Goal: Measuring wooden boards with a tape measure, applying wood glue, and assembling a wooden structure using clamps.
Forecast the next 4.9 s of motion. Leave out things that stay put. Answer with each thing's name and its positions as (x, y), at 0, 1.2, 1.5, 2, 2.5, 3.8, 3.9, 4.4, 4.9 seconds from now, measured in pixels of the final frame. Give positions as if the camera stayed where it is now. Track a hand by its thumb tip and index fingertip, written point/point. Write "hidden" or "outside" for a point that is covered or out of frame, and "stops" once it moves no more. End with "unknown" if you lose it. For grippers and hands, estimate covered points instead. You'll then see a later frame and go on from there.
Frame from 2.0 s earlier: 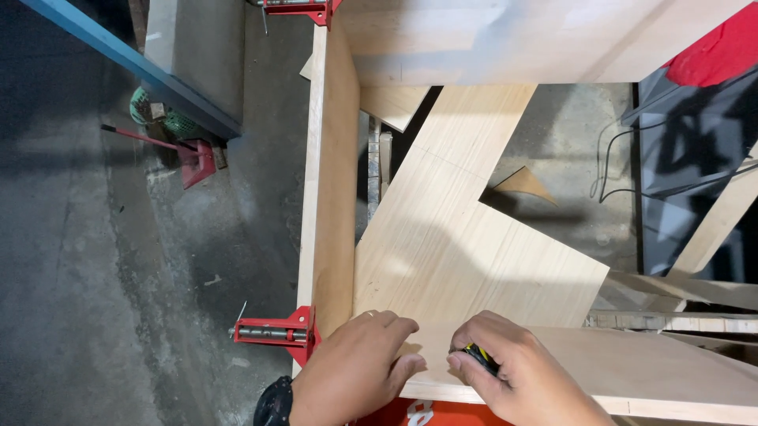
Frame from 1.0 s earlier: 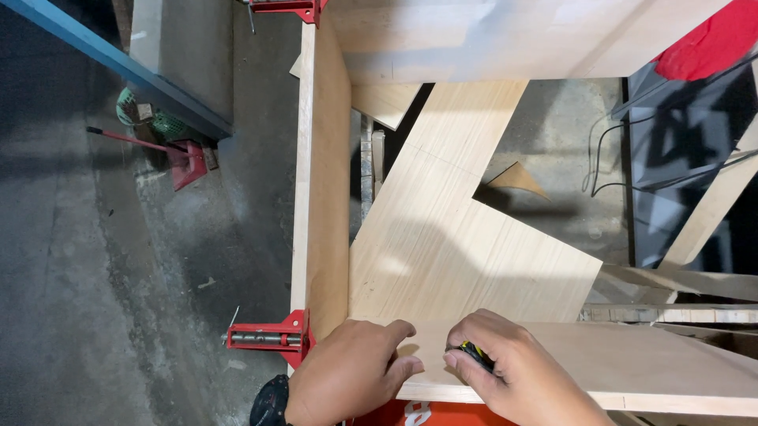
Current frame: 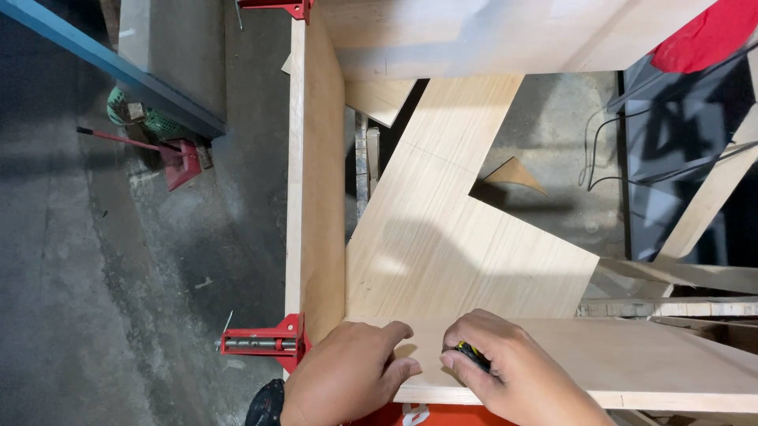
yellow and black tape measure: (473, 355) (450, 361) (444, 363) (491, 352) (538, 351) (518, 355) (519, 356) (527, 353) (521, 363)
left hand: (417, 366)/(406, 336) (428, 365)/(425, 348) (426, 362)/(418, 333) (408, 350)/(417, 353) (400, 357)/(397, 369) (399, 360)/(396, 367) (395, 358)/(396, 367) (371, 337)/(386, 327) (381, 341)/(387, 335)
right hand: (444, 358)/(453, 359) (425, 358)/(433, 373) (417, 359)/(427, 365) (453, 356)/(452, 342) (512, 346)/(505, 356) (499, 354)/(506, 374) (500, 357)/(505, 377) (523, 350)/(526, 377) (505, 359)/(506, 381)

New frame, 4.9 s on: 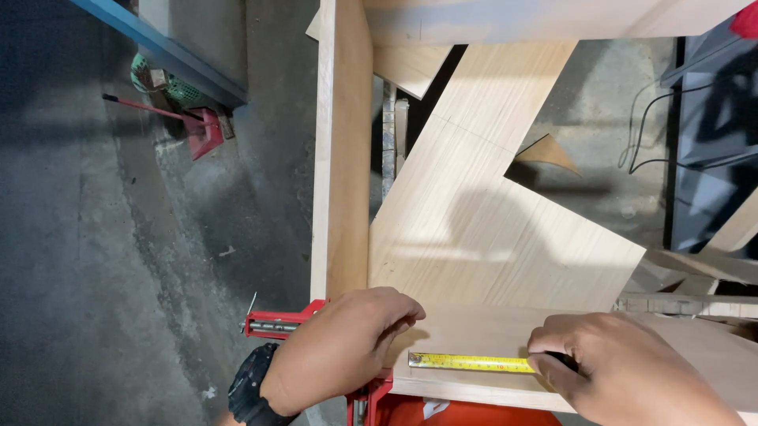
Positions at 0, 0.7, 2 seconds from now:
yellow and black tape measure: (559, 361) (571, 371) (645, 380)
left hand: (410, 330)/(415, 323) (427, 349)/(435, 365) (430, 361)/(428, 370)
right hand: (542, 356)/(541, 379) (579, 379)/(556, 392) (618, 387)/(606, 381)

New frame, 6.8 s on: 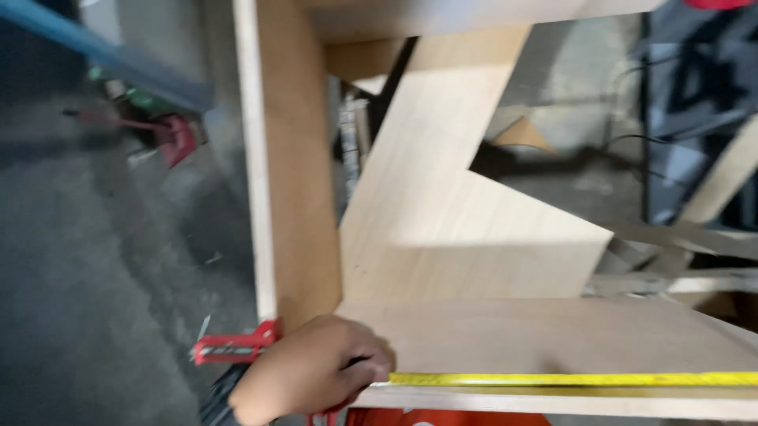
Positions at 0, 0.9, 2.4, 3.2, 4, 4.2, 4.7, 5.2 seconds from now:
yellow and black tape measure: (568, 379) (598, 397) (411, 265) (425, 258) stops
left hand: (382, 366)/(384, 378) (412, 398)/(413, 399) (348, 407)/(343, 397) (372, 397)/(353, 376) outside/(378, 396) outside/(377, 393) stops

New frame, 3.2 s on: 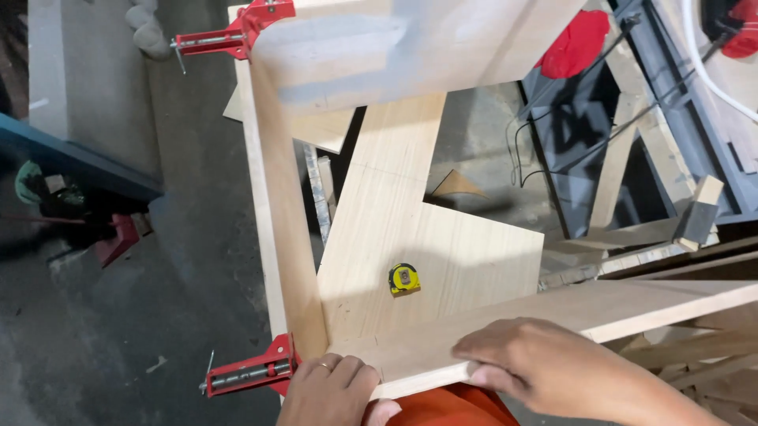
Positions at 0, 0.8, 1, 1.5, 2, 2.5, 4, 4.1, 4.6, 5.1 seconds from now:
left hand: (394, 396)/(370, 388) (441, 423)/(404, 376) (456, 416)/(403, 373) (455, 407)/(401, 374) (454, 413)/(404, 376) (429, 410)/(390, 354) (415, 392)/(378, 340) (413, 387)/(373, 336) (403, 374)/(371, 330) (403, 370)/(370, 325)
right hand: (470, 378)/(453, 358) (696, 320)/(686, 301) (700, 317)/(694, 301) (703, 323)/(692, 282) (637, 375)/(646, 324) outside outside outside (753, 312)/outside (747, 324)/outside

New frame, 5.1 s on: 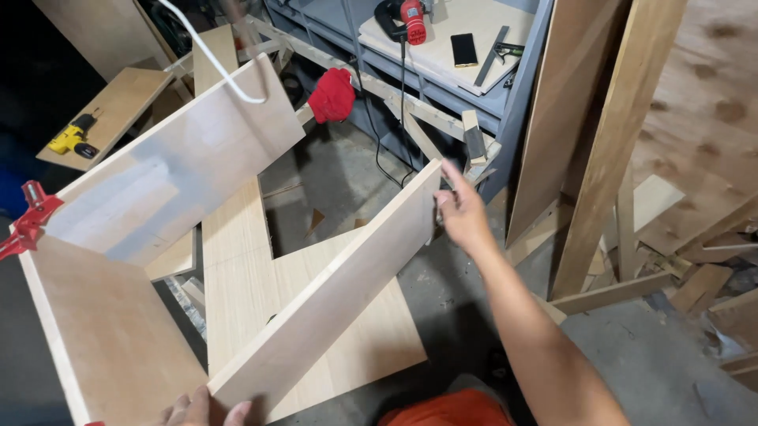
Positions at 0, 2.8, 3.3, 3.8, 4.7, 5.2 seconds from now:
white wood glue bottle with red cap: hidden outside hidden hidden (625, 172) (737, 88)
right hand: (442, 195)/(448, 157) outside unknown

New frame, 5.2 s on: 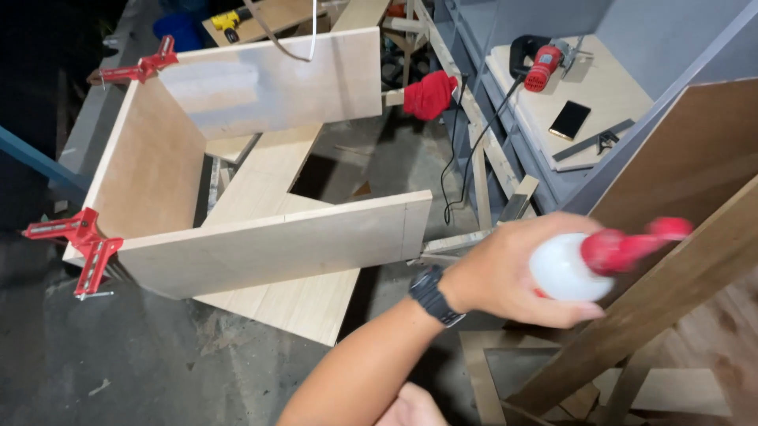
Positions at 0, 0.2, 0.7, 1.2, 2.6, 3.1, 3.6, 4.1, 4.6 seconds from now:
white wood glue bottle with red cap: (571, 270) (461, 264) (484, 307) (553, 224) (524, 208) (511, 208) (513, 210) (515, 216) (515, 219)
left hand: (587, 317)/(598, 237) (488, 291)/(475, 235) (484, 282)/(473, 248) (533, 207)/(502, 210) (431, 207)/(401, 194) (428, 212)/(402, 195) stops

